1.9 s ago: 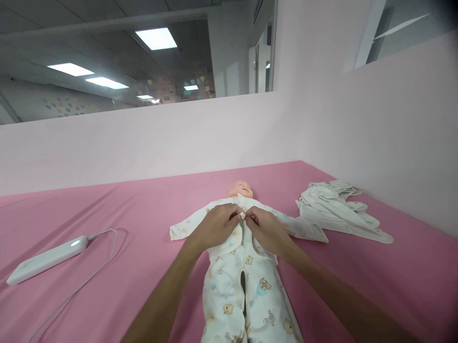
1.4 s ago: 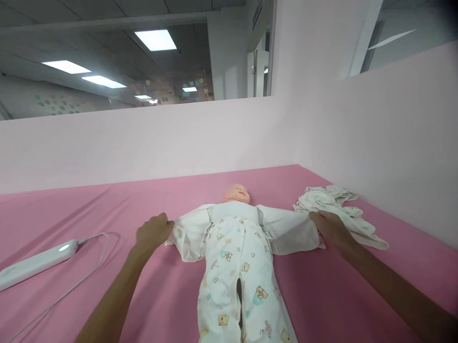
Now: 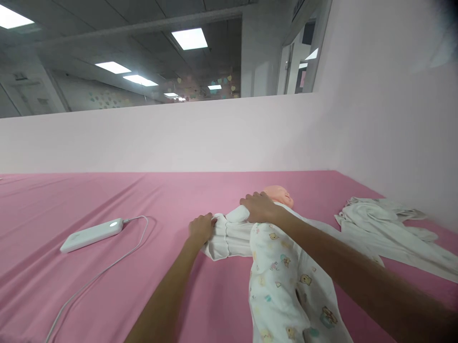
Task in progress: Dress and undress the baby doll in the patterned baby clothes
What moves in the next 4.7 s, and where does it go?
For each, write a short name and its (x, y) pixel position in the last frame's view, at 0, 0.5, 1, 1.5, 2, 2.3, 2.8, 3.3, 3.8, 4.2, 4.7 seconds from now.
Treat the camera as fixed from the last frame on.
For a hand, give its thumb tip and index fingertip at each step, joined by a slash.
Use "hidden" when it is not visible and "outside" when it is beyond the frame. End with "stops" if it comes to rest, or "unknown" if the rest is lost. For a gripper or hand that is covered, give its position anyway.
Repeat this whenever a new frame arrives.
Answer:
baby doll with white cloth body: (278, 236) (285, 237) (267, 229) (273, 233) (269, 230) stops
patterned baby top: (230, 238) (234, 239) (220, 242) (328, 238) (328, 235) (328, 238) (331, 241) (337, 246) (340, 249) (335, 249) (341, 250)
left hand: (215, 219)/(211, 224) (214, 220)/(211, 225) (210, 215)/(211, 215) (216, 199)/(216, 198) unknown
right hand: (248, 218)/(243, 209) (237, 216)/(237, 209) (221, 223)/(221, 214) (370, 231)/(372, 243) (392, 242)/(392, 249) (427, 244)/(423, 249) (340, 229)/(341, 229) (366, 239)/(363, 241) (353, 228)/(354, 241) (342, 231)/(350, 234) (342, 227)/(344, 236)

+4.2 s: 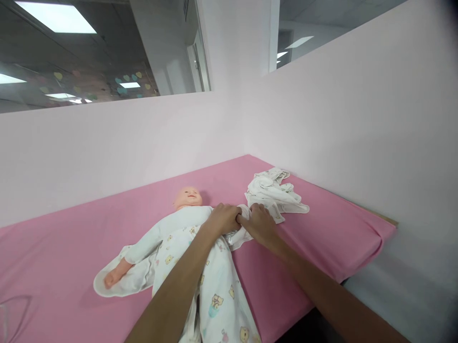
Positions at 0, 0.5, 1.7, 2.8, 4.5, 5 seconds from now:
baby doll with white cloth body: (190, 240) (191, 240) (190, 241) (190, 246) (195, 235) (200, 230)
patterned baby top: (240, 233) (246, 231) hidden (243, 238) (251, 235) (152, 264)
left hand: (235, 223)/(236, 223) (234, 224)/(237, 221) (241, 227)/(244, 221) (243, 222)/(241, 214) (162, 241)/(172, 237) (142, 259)/(137, 270)

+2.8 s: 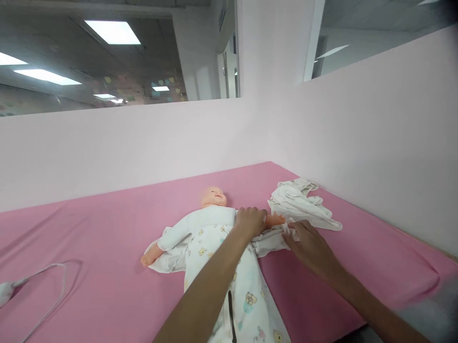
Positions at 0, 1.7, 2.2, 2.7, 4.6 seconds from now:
baby doll with white cloth body: (215, 240) (222, 230) (228, 226) (232, 222) (226, 232)
patterned baby top: (270, 241) (282, 239) (185, 249) (103, 265) (105, 256)
left hand: (270, 225)/(267, 217) (197, 230)/(202, 228) (174, 244)/(168, 252) (50, 240)/(43, 262) unknown
right hand: (285, 235)/(286, 233) (236, 214)/(222, 222) (245, 213)/(233, 215) (249, 206)/(235, 211) (246, 220)/(241, 227)

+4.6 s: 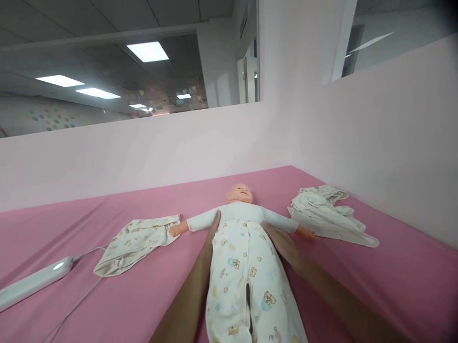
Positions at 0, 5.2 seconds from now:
baby doll with white cloth body: (242, 234) (249, 260)

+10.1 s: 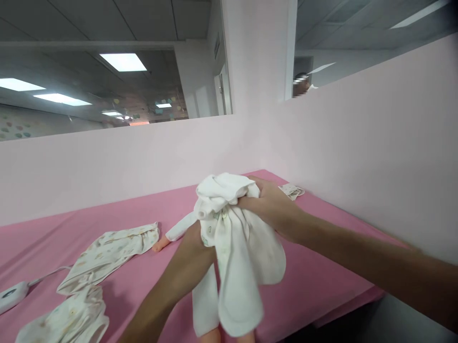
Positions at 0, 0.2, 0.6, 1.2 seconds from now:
white baby shirt: (236, 238) (234, 228) (244, 208) (223, 227)
right hand: (234, 202)/(229, 191) (242, 185)/(237, 179) (238, 172)/(227, 159) (290, 186)/(283, 171)

